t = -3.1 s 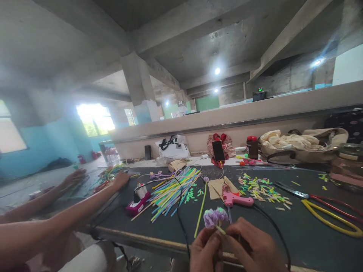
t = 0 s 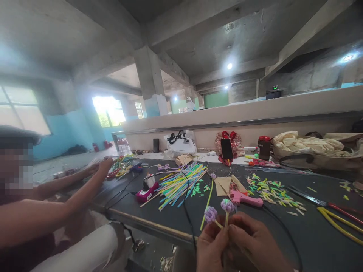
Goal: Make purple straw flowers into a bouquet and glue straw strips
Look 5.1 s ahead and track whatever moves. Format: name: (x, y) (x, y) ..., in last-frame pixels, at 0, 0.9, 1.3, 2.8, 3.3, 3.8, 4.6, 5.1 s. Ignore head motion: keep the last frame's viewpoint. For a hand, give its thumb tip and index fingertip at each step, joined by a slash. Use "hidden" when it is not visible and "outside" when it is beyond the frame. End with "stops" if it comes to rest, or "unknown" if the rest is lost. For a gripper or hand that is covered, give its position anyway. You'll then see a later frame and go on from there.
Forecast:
pair of purple straw flowers with yellow-green stems: (221, 220) (220, 219) (236, 237) (227, 230) (226, 228) (222, 232) (217, 222) (210, 213)
left hand: (229, 228)/(225, 220) (223, 228)/(221, 236) (232, 243)/(227, 251) unknown
right hand: (228, 228)/(226, 230) (229, 243)/(228, 246) (242, 247)/(247, 253) (238, 237)/(241, 248) (242, 224)/(242, 230) (244, 239)/(245, 244) (241, 227)/(239, 232) (233, 235)/(226, 230)

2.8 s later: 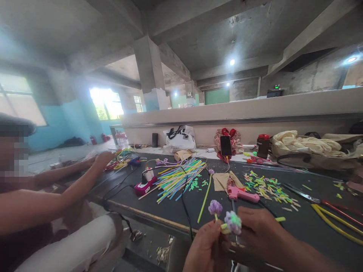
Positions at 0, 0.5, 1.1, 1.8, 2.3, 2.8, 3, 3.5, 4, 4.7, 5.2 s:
pair of purple straw flowers with yellow-green stems: (224, 224) (223, 222) (220, 225) (215, 215) (208, 207) (218, 215) (220, 216) (224, 216) (225, 217) (225, 212) (224, 206)
right hand: (235, 230)/(238, 241) (239, 218)/(239, 224) (240, 232)/(242, 237) (238, 221)/(236, 226) (230, 228)/(223, 223) (226, 229)/(220, 217) (232, 230)/(226, 224) (234, 227)/(232, 232) (233, 225)/(229, 230) (231, 205)/(230, 211) (225, 206)/(227, 212)

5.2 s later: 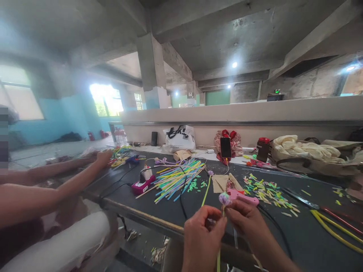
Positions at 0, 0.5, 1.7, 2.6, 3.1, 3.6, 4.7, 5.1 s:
pair of purple straw flowers with yellow-green stems: (223, 209) (225, 205) (230, 210) (228, 216) (228, 237) (227, 225) (224, 217) (223, 214)
left hand: (220, 221)/(221, 223) (220, 216)/(223, 212) (226, 208)/(229, 215) (221, 211)/(222, 212) (230, 231)/(232, 233) (222, 223)/(221, 222) unknown
right hand: (225, 209)/(226, 215) (226, 210)/(226, 216) (232, 204)/(232, 207) (240, 223)/(238, 230) (232, 214)/(230, 221) (235, 230)/(236, 238) unknown

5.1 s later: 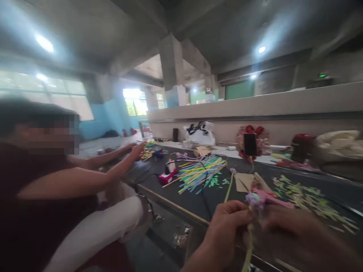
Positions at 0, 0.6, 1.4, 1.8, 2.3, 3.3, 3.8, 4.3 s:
pair of purple straw flowers with yellow-green stems: (253, 213) (268, 219) (259, 206) (252, 202) (250, 201) (250, 206) (252, 209) (250, 211)
left hand: (253, 216)/(252, 218) (267, 218)/(261, 231) (266, 208)/(257, 204) (256, 199)/(250, 199) (255, 199)/(251, 203) (248, 200)/(246, 204) (251, 205)/(246, 208) (254, 210)/(246, 212)
right hand: (270, 241)/(273, 245) (273, 227)/(262, 225) (258, 209)/(260, 214) (257, 208)/(255, 213) (263, 210)/(257, 210) (262, 228)/(251, 230) (257, 223)/(255, 228) (259, 228)/(256, 237)

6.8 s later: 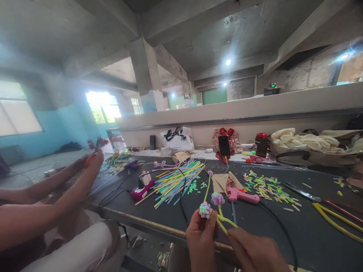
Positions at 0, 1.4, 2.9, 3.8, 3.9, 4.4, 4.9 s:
pair of purple straw flowers with yellow-green stems: (213, 212) (213, 211) (216, 210) (215, 222) (215, 224) (218, 224) (218, 218)
left hand: (214, 214)/(211, 214) (216, 213)/(210, 212) (218, 218)/(212, 211) (226, 230)/(224, 231) (228, 232)/(225, 233) (231, 232)/(226, 231) (232, 230)/(228, 228)

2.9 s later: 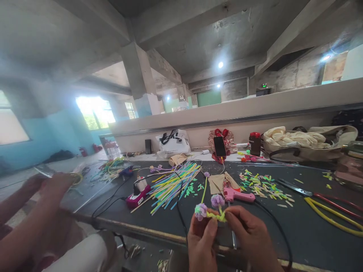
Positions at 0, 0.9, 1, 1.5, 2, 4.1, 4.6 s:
pair of purple straw flowers with yellow-green stems: (212, 212) (211, 225) (211, 226) (214, 226) (214, 220) (220, 223) (228, 229)
left hand: (214, 220)/(209, 213) (222, 231)/(220, 232) (223, 234)/(221, 234) (226, 233)/(222, 233) (228, 231)/(224, 229) unknown
right hand: (226, 215)/(224, 222) (230, 230)/(227, 234) (231, 232)/(227, 234) (234, 236)/(230, 238) (232, 231)/(223, 231) (229, 240)/(228, 244) (230, 251)/(233, 256)

